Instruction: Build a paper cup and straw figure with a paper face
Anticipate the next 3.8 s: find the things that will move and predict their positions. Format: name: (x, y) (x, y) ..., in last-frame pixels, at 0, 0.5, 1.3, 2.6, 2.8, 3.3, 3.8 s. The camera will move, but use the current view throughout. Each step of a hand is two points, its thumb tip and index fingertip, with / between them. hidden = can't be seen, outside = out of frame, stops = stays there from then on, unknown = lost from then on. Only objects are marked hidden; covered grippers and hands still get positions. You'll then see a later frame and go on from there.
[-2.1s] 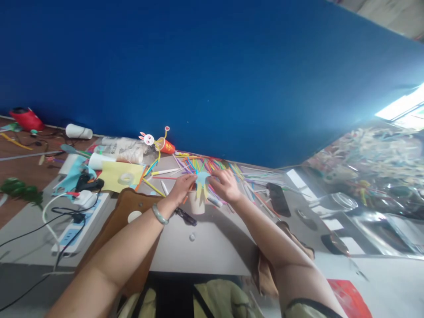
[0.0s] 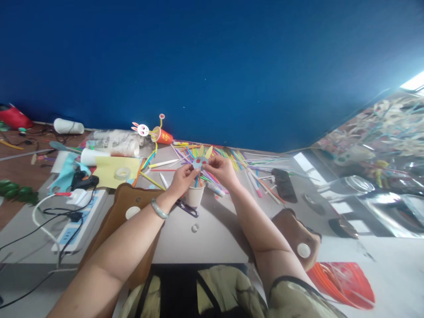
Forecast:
left hand: (201, 169)/(199, 170) (201, 169)/(198, 171) (202, 166)/(198, 170) (196, 166)/(196, 165) (197, 166)/(196, 165) (197, 165)/(194, 169) (191, 158)/(192, 160)
right hand: (201, 164)/(208, 167) (201, 165)/(209, 167) (197, 194)/(194, 175) (194, 187)/(201, 168) stops

